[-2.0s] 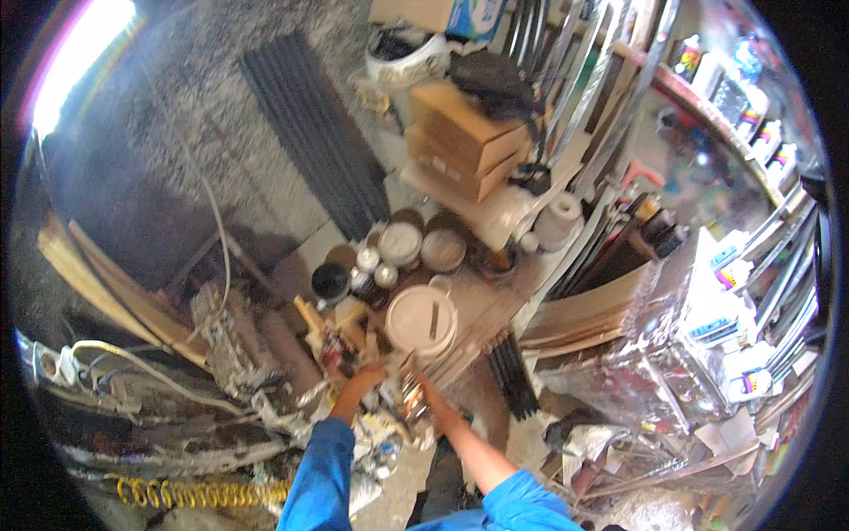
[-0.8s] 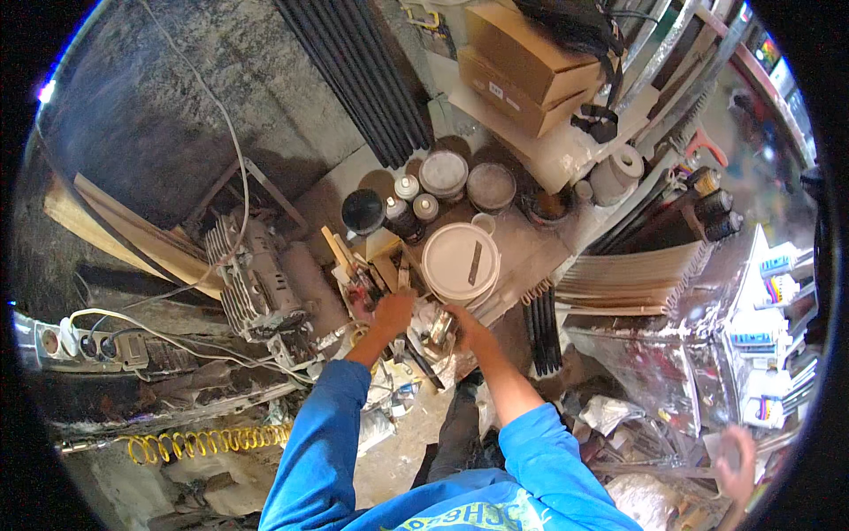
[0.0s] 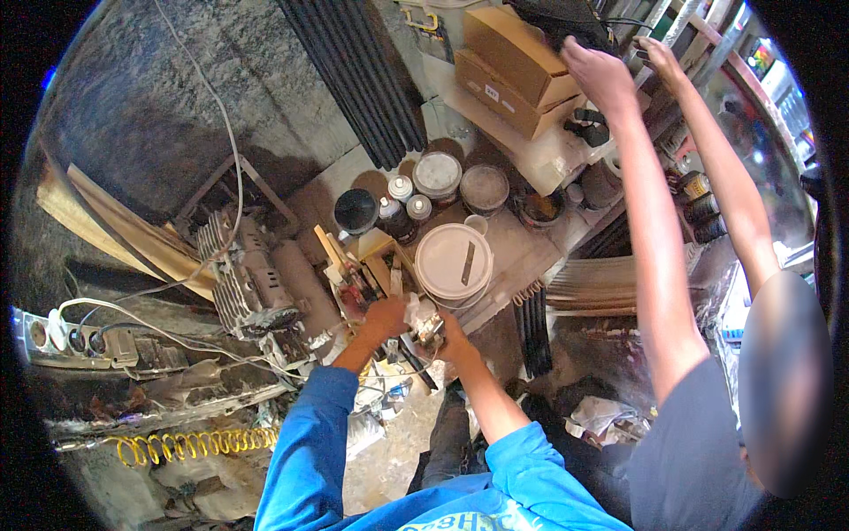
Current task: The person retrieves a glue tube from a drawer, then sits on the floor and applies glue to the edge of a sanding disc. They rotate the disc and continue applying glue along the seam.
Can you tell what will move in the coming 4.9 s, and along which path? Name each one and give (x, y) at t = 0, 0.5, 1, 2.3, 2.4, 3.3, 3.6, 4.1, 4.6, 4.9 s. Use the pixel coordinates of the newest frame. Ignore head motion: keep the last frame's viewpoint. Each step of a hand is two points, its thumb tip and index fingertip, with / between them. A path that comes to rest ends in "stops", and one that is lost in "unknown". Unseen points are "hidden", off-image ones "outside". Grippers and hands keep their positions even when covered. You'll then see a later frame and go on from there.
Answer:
small white glue bottle: hidden hidden hidden (375, 345) (376, 344) (439, 337) hidden hidden hidden hidden
left hand: (406, 325)/(405, 304) (408, 298)/(406, 283) (412, 310)/(412, 307) (320, 299)/(386, 286) (321, 297)/(387, 281) (431, 294)/(430, 267) (464, 295)/(461, 275) (497, 340)/(506, 335) (413, 379)/(419, 379) (412, 409)/(415, 418)
right hand: (436, 308)/(421, 317) (444, 305)/(429, 315) (462, 309)/(447, 318) (466, 279)/(487, 277) (466, 276)/(487, 273) (453, 321)/(447, 321) (474, 336)/(473, 331) (512, 338)/(518, 335) (470, 277)/(487, 272) (465, 279)/(480, 273)

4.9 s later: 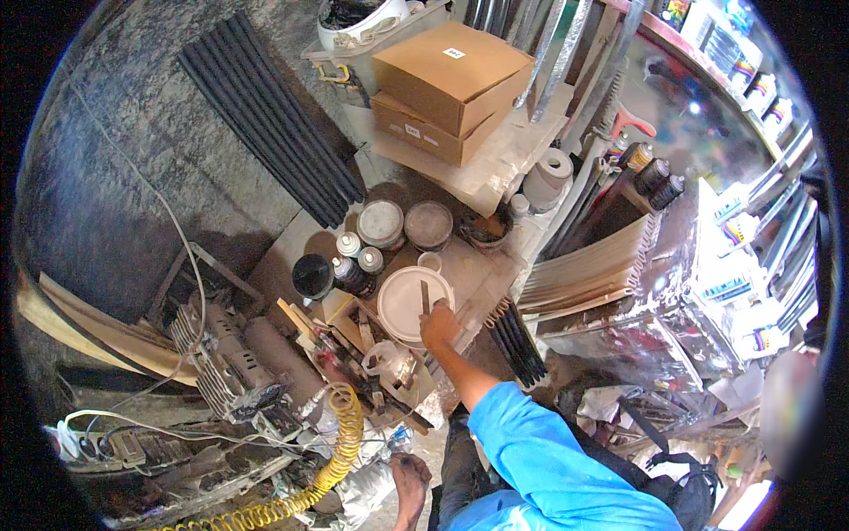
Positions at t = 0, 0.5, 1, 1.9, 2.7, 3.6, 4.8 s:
small white glue bottle: hidden hidden hidden (587, 505) (679, 457) (698, 356) (705, 357)
thin metal cutter blade: (424, 297) (403, 303) (541, 361) (610, 519) (689, 446) (734, 342) (730, 340)
left hand: (402, 453)/(409, 460) (395, 445)/(409, 447) (433, 395)/(445, 392) (597, 507)/(581, 504) (677, 465)/(678, 455) (704, 352)/(698, 355) (710, 355)/(703, 359)
right hand: (424, 318)/(438, 308) (417, 319)/(415, 298) (541, 378)/(529, 352) (602, 506)/(599, 503) (675, 435)/(670, 432) (728, 360)/(735, 348) (723, 359)/(730, 340)

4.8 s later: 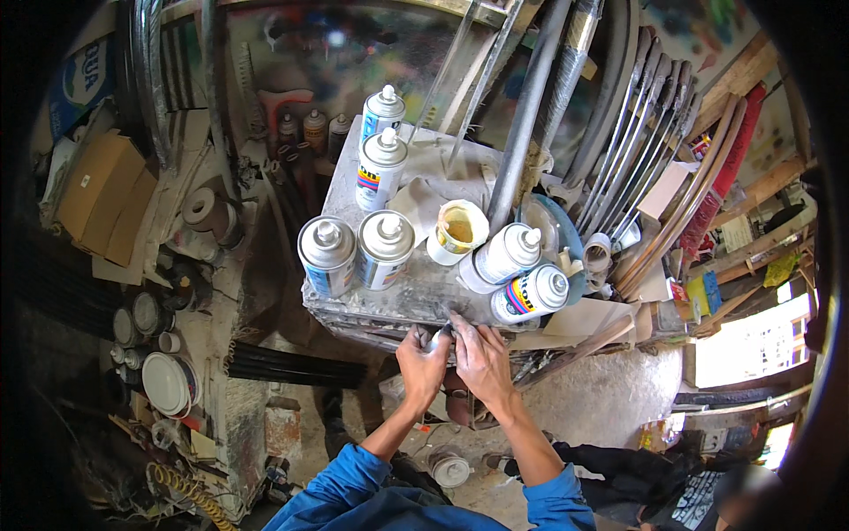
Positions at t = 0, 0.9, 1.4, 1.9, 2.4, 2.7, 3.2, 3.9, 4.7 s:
small white glue bottle: (435, 341) hidden hidden (401, 357) (341, 386) (389, 416) (442, 506) outside outside
thin metal cutter blade: (444, 319) (442, 316) (444, 316) hidden hidden hidden (369, 510) outside outside
left hand: (442, 335)/(435, 343) (439, 317)/(434, 347) (435, 327)/(434, 352) (377, 337)/(394, 349) (310, 365)/(332, 377) (350, 404)/(368, 408) (373, 519)/(375, 503) outside outside
right hand: (461, 338)/(455, 315) (459, 339)/(454, 316) (461, 342)/(458, 316) (460, 349)/(471, 329) (366, 397)/(367, 371) (383, 427)/(395, 407) (426, 515)/(449, 501) outside outside/(484, 525)

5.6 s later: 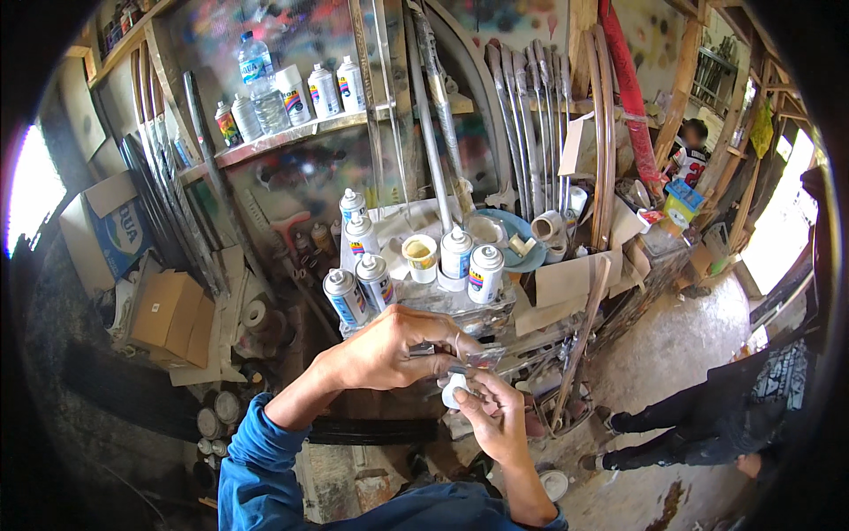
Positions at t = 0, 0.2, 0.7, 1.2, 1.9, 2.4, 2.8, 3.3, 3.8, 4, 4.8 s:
small white glue bottle: (454, 390) (459, 382) (426, 368) (369, 397) (386, 427) (452, 491) outside (421, 513) (419, 467) (413, 469) (402, 491)
thin metal cutter blade: (475, 356) (442, 357) hidden hidden hidden hidden hidden hidden (426, 461) hidden hidden
small round plastic cup: hidden hidden hidden hidden hidden hidden (515, 512) (515, 512) (510, 514) (493, 512) (467, 508)
left hand: (448, 371)/(463, 354) (451, 373)/(460, 346) (431, 373)/(433, 358) (402, 404)/(388, 386) (407, 435)/(395, 419) (464, 492)/(459, 479) outside (430, 511)/(427, 515) (426, 464)/(425, 461) (420, 466)/(419, 462) (410, 489)/(409, 485)
right hand: (457, 392)/(457, 373) (458, 384)/(460, 366) (451, 390)/(467, 378) (435, 397)/(418, 377) (444, 431)/(419, 418) (497, 490)/(485, 477) outside outside/(538, 528) (507, 519)/(518, 509) (491, 521)/(500, 506) (557, 514)/(576, 507)

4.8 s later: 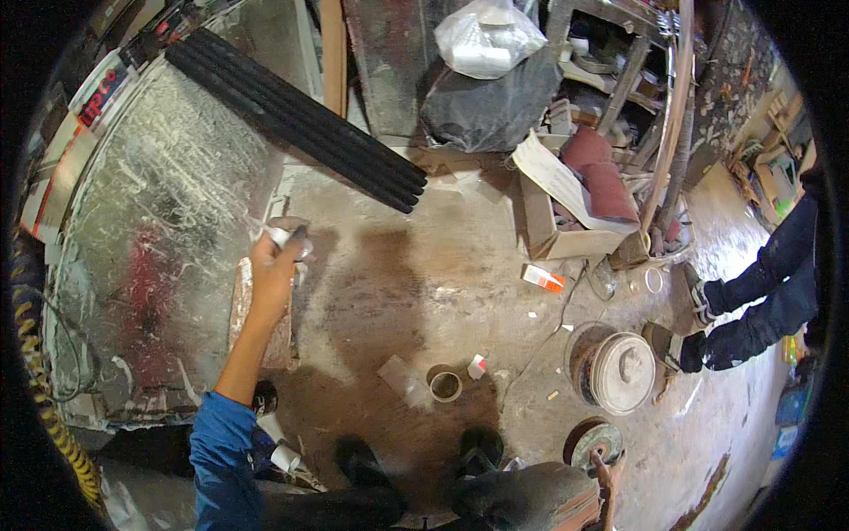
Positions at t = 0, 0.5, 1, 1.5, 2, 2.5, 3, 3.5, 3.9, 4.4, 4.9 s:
small white glue bottle: (280, 238) (318, 257) (344, 257) (468, 264) (496, 294) (490, 220) (465, 263) (515, 223) (511, 213) (521, 340) (549, 344)
thick sanding disc with red rim: (596, 446) (550, 385) (429, 319) (428, 319) (426, 296) (440, 319) (427, 333) (462, 315) (447, 315) (411, 309) (434, 320)
left hand: (301, 238)/(304, 226) (331, 253)/(332, 242) (355, 261)/(356, 249) (417, 274)/(410, 250) (397, 315)/(381, 286) (418, 355)/(407, 300) (419, 319)/(420, 293) (437, 363)/(434, 287) (421, 336)/(414, 275) (402, 329)/(391, 284) (433, 349)/(409, 297)
right hand: (597, 455)/(626, 449) (554, 402)/(591, 358) (421, 298)/(411, 257) (455, 277)/(459, 270) (481, 294)/(485, 290) (479, 220)/(470, 213) (450, 269)/(445, 242) (504, 220)/(493, 206) (493, 218)/(502, 194) (531, 337)/(528, 328) (550, 344)/(550, 333)

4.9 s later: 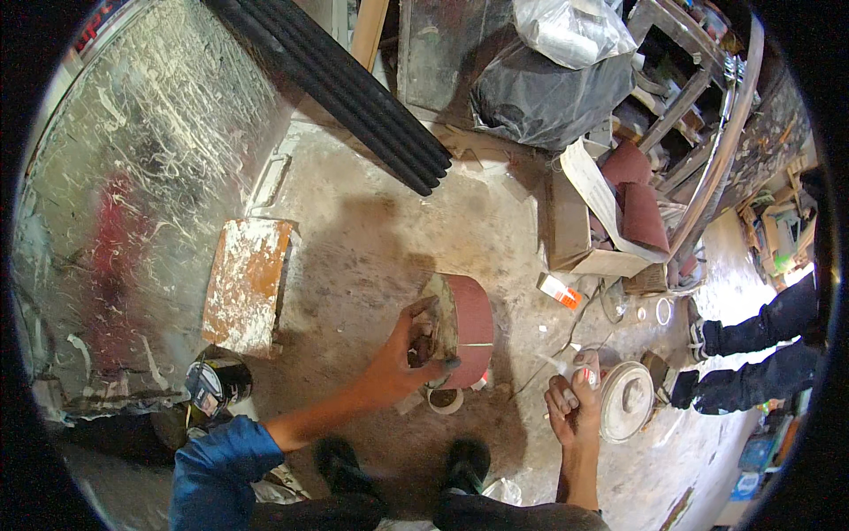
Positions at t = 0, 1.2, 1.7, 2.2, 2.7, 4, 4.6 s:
small white glue bottle: (578, 374) (601, 373) (598, 376) (601, 374) (603, 375) (611, 375) (620, 372)
thick sanding disc with red rim: (455, 331) (463, 342) (462, 345) (464, 346) (463, 348) (472, 349) (472, 346)
left hand: (452, 365)/(427, 299) (477, 384)/(444, 318) (479, 387)/(444, 323) (482, 388)/(446, 321) (479, 389)/(446, 323) (485, 395)/(449, 324) (482, 388)/(450, 320)
right hand: (583, 375)/(578, 361) (615, 367)/(597, 363) (612, 369)/(597, 366) (614, 367)/(598, 365) (617, 368)/(601, 366) (621, 370)/(610, 369) (630, 365)/(619, 368)

